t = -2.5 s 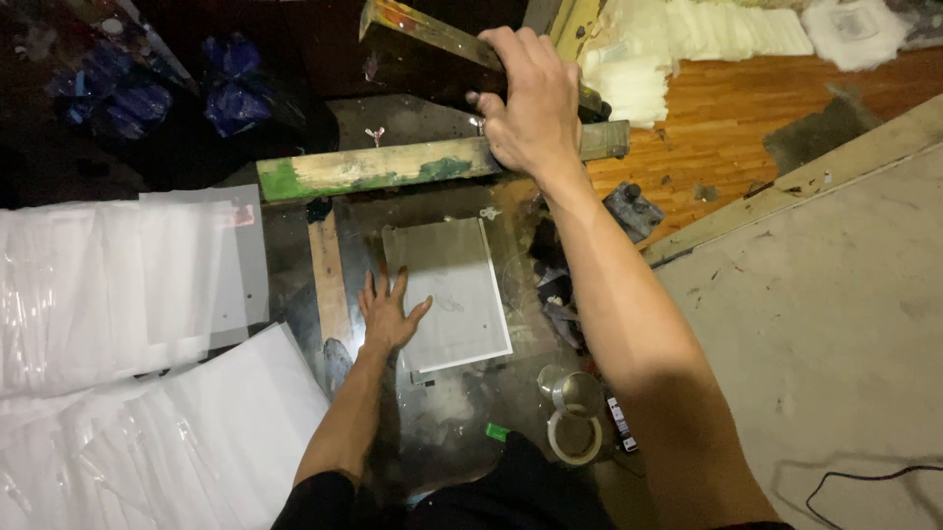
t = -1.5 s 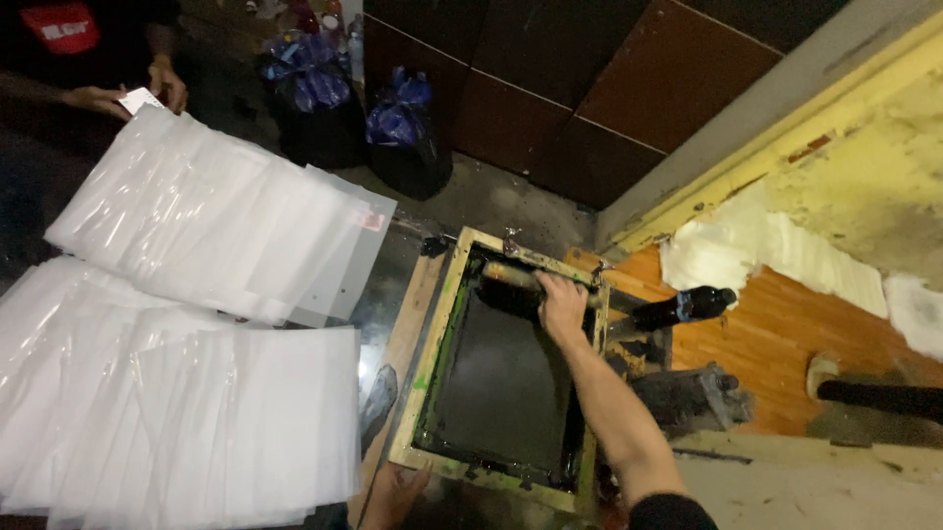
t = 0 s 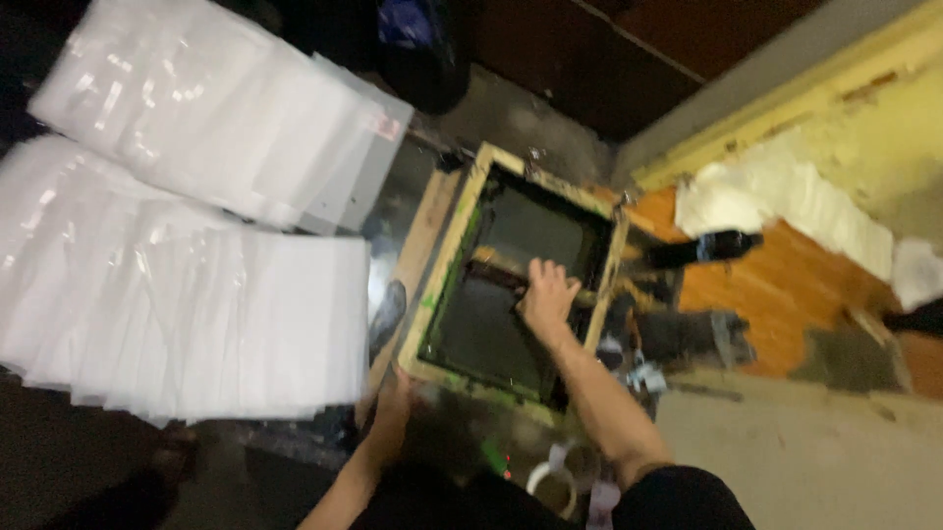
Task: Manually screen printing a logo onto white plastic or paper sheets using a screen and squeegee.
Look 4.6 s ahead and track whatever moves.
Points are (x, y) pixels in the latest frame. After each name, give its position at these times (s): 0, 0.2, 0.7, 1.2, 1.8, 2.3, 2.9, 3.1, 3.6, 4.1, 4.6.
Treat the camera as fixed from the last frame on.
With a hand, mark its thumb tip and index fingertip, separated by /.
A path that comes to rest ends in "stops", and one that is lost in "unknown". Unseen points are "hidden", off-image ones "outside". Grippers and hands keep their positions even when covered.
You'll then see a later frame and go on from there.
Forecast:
wooden screen printing frame: (516, 287) (508, 297) (560, 268) (649, 243) (611, 204) (620, 171) (654, 218) (654, 222) (628, 200) (568, 249) (527, 284)
ink-stained wooden squeegee: (528, 280) (538, 208) (612, 305) (748, 190) (743, 153) (745, 102) (757, 174) (760, 175) (745, 210) (628, 242) (557, 261)
white translucent plastic sheet: hidden hidden (510, 370) (521, 311) (392, 311) (151, 313) (151, 313) hidden hidden hidden hidden
white translucent plastic sheet: (309, 324) (309, 324) (309, 324) (309, 324) (309, 324) (300, 336) (506, 306) (521, 299) (523, 298) (531, 326) hidden
left hand: (398, 365)/(426, 372) (398, 360)/(418, 366) (459, 313)/(474, 333) (452, 333)/(445, 338) (322, 355)/(324, 357) (344, 388)/(331, 342) (522, 372)/(523, 337) (525, 364)/(533, 332) (522, 369)/(534, 337) (498, 347)/(476, 326) (448, 376)/(421, 356)
right hand: (535, 293)/(534, 268) (547, 224)/(549, 209) (628, 348)/(644, 314) (739, 236)/(778, 189) (749, 195)/(786, 164) (751, 143)/(761, 156) (749, 203)/(800, 169) (749, 198)/(795, 169) (738, 211)/(778, 207) unknown

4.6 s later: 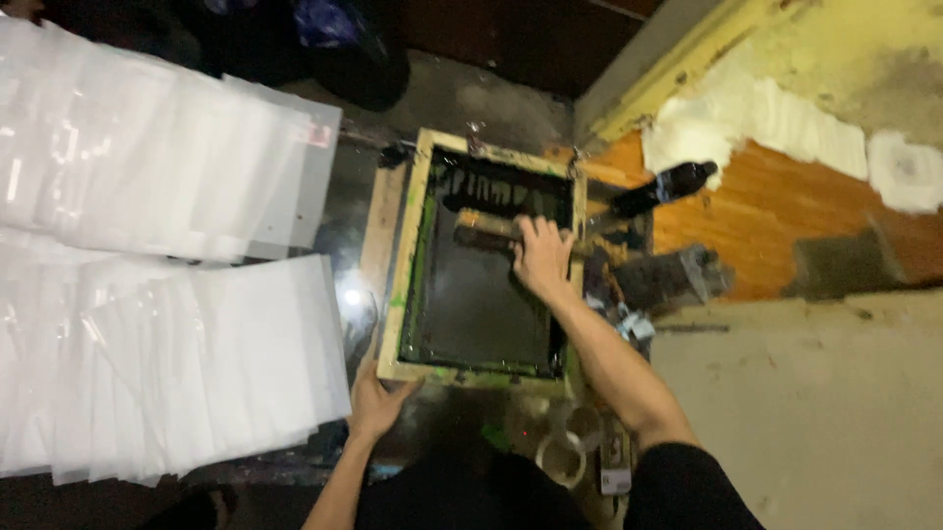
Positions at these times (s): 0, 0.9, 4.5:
ink-stained wooden squeegee: (513, 236) (487, 347) hidden
left hand: (422, 374)/(394, 359) (410, 379)/(384, 365) (302, 383)/(296, 353)
right hand: (516, 250)/(519, 227) (492, 346)/(490, 322) unknown

